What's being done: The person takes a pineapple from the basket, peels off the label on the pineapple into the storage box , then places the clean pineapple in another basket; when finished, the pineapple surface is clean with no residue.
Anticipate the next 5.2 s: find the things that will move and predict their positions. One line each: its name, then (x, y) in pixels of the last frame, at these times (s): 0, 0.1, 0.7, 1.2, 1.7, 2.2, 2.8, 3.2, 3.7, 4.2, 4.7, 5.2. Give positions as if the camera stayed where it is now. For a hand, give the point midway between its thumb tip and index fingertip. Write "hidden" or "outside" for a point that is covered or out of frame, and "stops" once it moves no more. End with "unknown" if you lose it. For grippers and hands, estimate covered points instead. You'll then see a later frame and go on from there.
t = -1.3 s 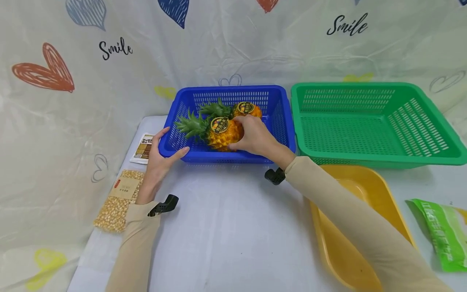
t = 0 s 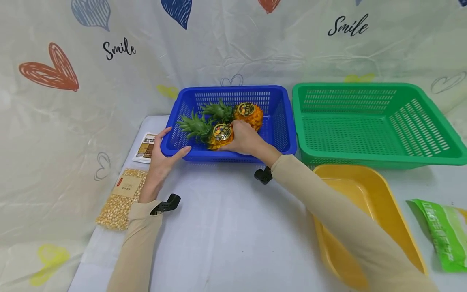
small pineapple with green crown: (216, 135) (216, 135) (215, 133) (215, 130) (215, 134) (214, 133) (217, 120) (224, 122) (242, 170) (256, 194) stops
round black and gold sticker label: (222, 132) (222, 132) (219, 131) (216, 127) (220, 134) (220, 131) (221, 114) (230, 117) (254, 167) (262, 191) (258, 191) (263, 188)
right hand: (231, 138) (230, 139) (229, 135) (229, 132) (230, 137) (227, 134) (230, 119) (238, 123) (259, 171) (270, 194) stops

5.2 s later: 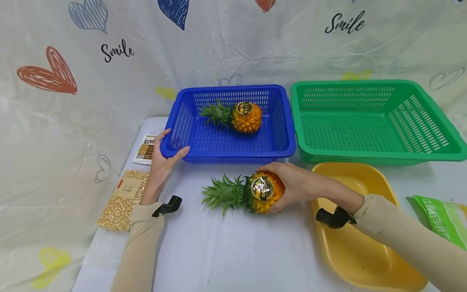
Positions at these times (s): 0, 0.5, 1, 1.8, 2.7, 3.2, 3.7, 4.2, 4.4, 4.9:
round black and gold sticker label: (262, 187) (262, 186) (262, 186) (262, 185) (261, 184) (260, 184) (260, 186) (261, 189) (262, 190) (275, 184)
left hand: (183, 137) (183, 138) (180, 134) (248, 188) (247, 190) (246, 190) (247, 192) stops
right hand: (268, 192) (268, 194) (268, 194) (267, 193) (269, 186) (267, 177) (263, 184) (265, 184) (266, 186) (280, 184)

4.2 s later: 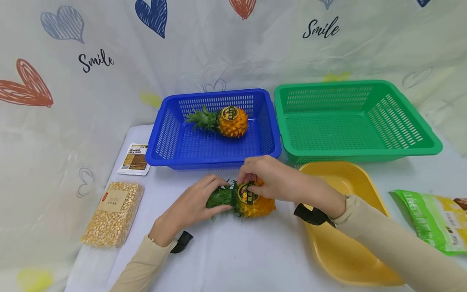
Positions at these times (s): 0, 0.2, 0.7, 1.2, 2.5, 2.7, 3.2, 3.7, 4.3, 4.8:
round black and gold sticker label: (248, 193) (249, 194) (260, 188) (319, 181) (319, 209) stops
left hand: (236, 197) (236, 198) (236, 198) (237, 198) (236, 198) (236, 198) (236, 198) (237, 199) (236, 206) (236, 208)
right hand: (252, 188) (253, 189) (265, 187) (325, 181) (329, 207) (327, 207) (323, 203) (313, 200) (263, 199) (256, 204)

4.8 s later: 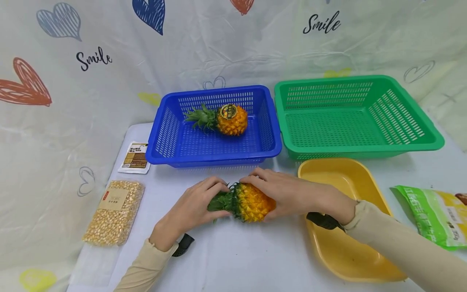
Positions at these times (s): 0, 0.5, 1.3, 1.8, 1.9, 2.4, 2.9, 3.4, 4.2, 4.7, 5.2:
small pineapple with green crown: (247, 202) (248, 205) (249, 205) (255, 202) (257, 200) (266, 194) (318, 155) (370, 114) (373, 114) (360, 121) (353, 131)
left hand: (236, 206) (237, 208) (239, 204) (241, 200) (242, 198) (247, 190) (236, 162) (296, 170) (309, 136) (305, 133) (306, 133)
right hand: (256, 201) (258, 207) (258, 205) (262, 203) (264, 201) (275, 193) (339, 161) (388, 117) (389, 115) (376, 119) (372, 132)

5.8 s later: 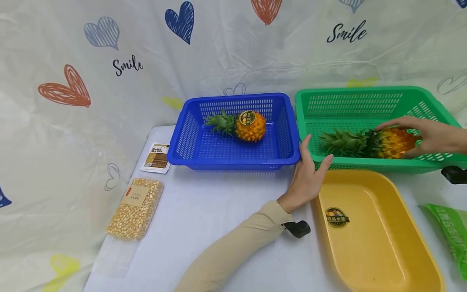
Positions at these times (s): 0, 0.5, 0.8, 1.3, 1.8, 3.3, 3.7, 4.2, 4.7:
right hand: (396, 143) (393, 143) (394, 143) (392, 136) (358, 126) (266, 110) (258, 111) (257, 121) (255, 122)

